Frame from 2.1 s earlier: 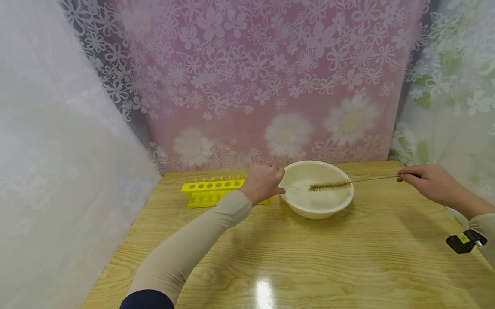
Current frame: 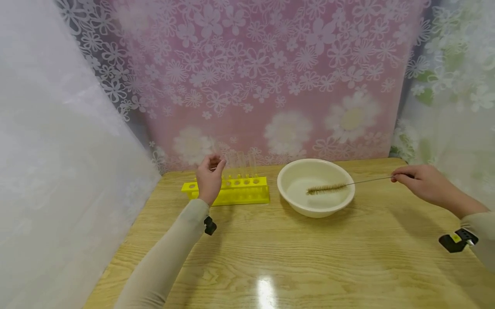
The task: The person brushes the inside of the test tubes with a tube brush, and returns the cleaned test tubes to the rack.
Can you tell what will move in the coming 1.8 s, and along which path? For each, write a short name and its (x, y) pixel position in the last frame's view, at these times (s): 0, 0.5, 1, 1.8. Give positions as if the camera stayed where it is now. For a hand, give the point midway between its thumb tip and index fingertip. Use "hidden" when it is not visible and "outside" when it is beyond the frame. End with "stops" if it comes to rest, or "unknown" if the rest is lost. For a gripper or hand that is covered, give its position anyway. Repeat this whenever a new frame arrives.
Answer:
left hand: (230, 158) (234, 170) (235, 175) unknown

